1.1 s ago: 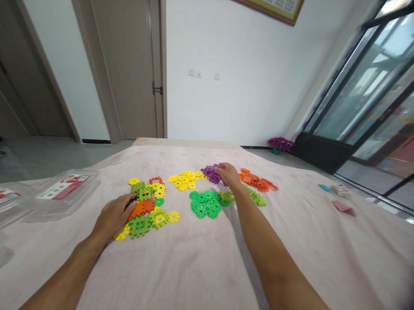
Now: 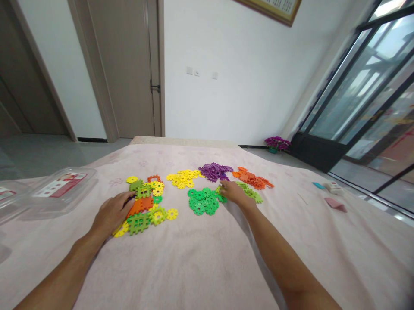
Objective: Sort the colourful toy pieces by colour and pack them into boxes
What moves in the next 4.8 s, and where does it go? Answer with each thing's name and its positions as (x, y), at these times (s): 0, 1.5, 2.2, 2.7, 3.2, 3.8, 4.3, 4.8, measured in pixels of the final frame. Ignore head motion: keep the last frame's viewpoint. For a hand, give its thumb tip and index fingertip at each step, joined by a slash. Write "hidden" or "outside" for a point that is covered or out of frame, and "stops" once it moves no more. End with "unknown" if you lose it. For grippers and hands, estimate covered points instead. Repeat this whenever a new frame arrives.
lime green toy frame: (158, 216) (164, 208) hidden hidden hidden hidden hidden hidden
yellow snowflake disc: (172, 214) (172, 214) (172, 214) (172, 210) (187, 181) hidden hidden hidden
right hand: (222, 190)/(220, 185) (165, 204)/(165, 200) (234, 175)/(234, 172) (171, 215)/(173, 206) (188, 185)/(184, 178) (162, 193)/(166, 181) (160, 191)/(163, 188) (157, 192)/(160, 185)

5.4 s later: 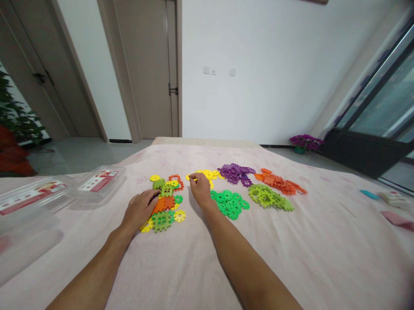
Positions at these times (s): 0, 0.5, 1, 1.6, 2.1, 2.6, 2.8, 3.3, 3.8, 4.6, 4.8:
lime green lattice square: (166, 191) (170, 192) (210, 174) (257, 187) (257, 187) (257, 187) hidden hidden hidden hidden hidden
dark orange toothed square: (166, 203) (166, 203) (166, 203) (166, 203) (172, 204) (213, 180) (246, 177) hidden hidden hidden hidden
orange square toy frame: (179, 185) (179, 185) (179, 185) (179, 185) (179, 185) (179, 185) (179, 185) (179, 185) (176, 184) (181, 180) (187, 181)
right hand: (193, 180)/(190, 177) (173, 193)/(176, 187) (214, 172)/(213, 171) (216, 186)/(211, 184) (171, 209)/(177, 199) (216, 180)/(213, 176) (251, 177)/(247, 175) (242, 178)/(237, 172) (180, 192)/(178, 185) (189, 178)/(187, 168) (188, 176)/(188, 170)

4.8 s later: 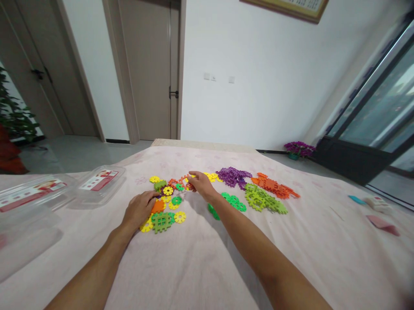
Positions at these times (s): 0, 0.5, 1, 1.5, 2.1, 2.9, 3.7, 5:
orange square toy frame: (187, 183) (252, 176) hidden hidden hidden hidden hidden hidden
right hand: (188, 177)/(188, 172) (253, 175)/(255, 172) (203, 191)/(198, 187) (182, 189)/(180, 190) (193, 216)/(189, 209) (186, 228)/(184, 224) (179, 223)/(183, 217) (182, 208)/(177, 197)

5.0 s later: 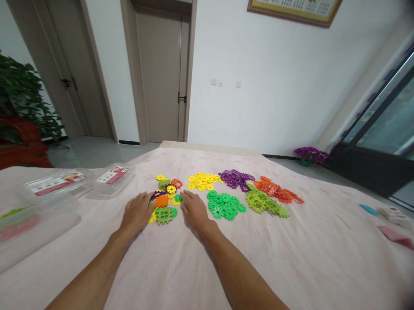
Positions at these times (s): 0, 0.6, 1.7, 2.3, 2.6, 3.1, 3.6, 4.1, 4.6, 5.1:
bright orange toothed square: (162, 201) (162, 201) (166, 201) (211, 179) (230, 181) (262, 184) hidden hidden hidden hidden
small orange toy ring: (177, 183) (177, 183) (177, 183) (177, 183) (177, 183) (177, 183) (178, 182) (226, 174) hidden hidden
left hand: (154, 201)/(154, 194) (154, 200)/(154, 194) (163, 204)/(157, 193) (162, 204)/(158, 194) (162, 204)/(158, 194) (163, 204)/(160, 193) (163, 203)/(160, 192) (162, 204)/(160, 193) (162, 203)/(159, 193) (160, 201)/(160, 193)
right hand: (183, 204)/(180, 194) (187, 197)/(185, 195) (170, 202)/(174, 199) (214, 178)/(215, 176) unknown

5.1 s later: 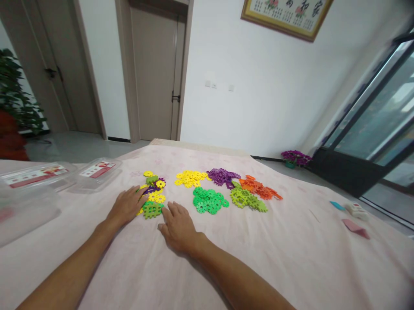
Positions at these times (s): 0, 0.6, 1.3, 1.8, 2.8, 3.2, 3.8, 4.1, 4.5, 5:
left hand: (146, 196)/(147, 188) (143, 192)/(144, 185) (139, 190)/(138, 182) (139, 190)/(138, 181) (139, 189)/(138, 181) (140, 189)/(139, 181) (141, 189)/(140, 182) (141, 190)/(141, 185) (142, 190)/(144, 188) (150, 202)/(149, 188)
right hand: (159, 226)/(161, 209) (159, 224)/(161, 210) (159, 223)/(162, 214) (160, 223)/(162, 215) (160, 222)/(162, 214) (160, 222)/(162, 213) (160, 223)/(162, 214) (159, 223)/(162, 212) (161, 222)/(163, 217) (157, 225)/(152, 214)

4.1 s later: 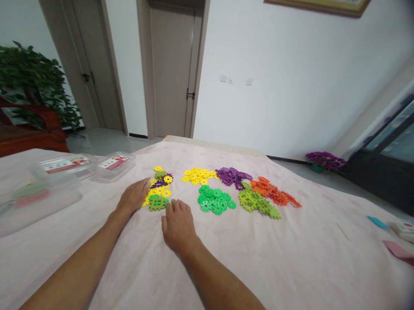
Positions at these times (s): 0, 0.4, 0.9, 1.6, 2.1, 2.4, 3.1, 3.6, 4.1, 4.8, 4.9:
lime green lattice square: (157, 203) (157, 203) (152, 204) (144, 201) stops
green snowflake disc: hidden hidden (161, 201) (165, 199) (213, 178) (245, 185) hidden hidden hidden hidden hidden
green snowflake disc: hidden hidden hidden (155, 200) (155, 200) (155, 200) (155, 200) (154, 200) (159, 196) (209, 186) hidden
left hand: (149, 184)/(150, 179) (149, 184)/(153, 182) (157, 196)/(157, 183) (140, 190)/(151, 182) (152, 187)/(154, 183) (151, 187)/(154, 183) (150, 187)/(154, 183) stops
right hand: (163, 217)/(166, 207) (165, 216)/(167, 212) (160, 218)/(157, 208) (158, 206)/(165, 199) (213, 179)/(212, 174) (247, 185)/(245, 181) (195, 184)/(192, 181) (150, 207)/(155, 199) (161, 200)/(161, 199) (207, 182)/(206, 188) (194, 181)/(192, 185)

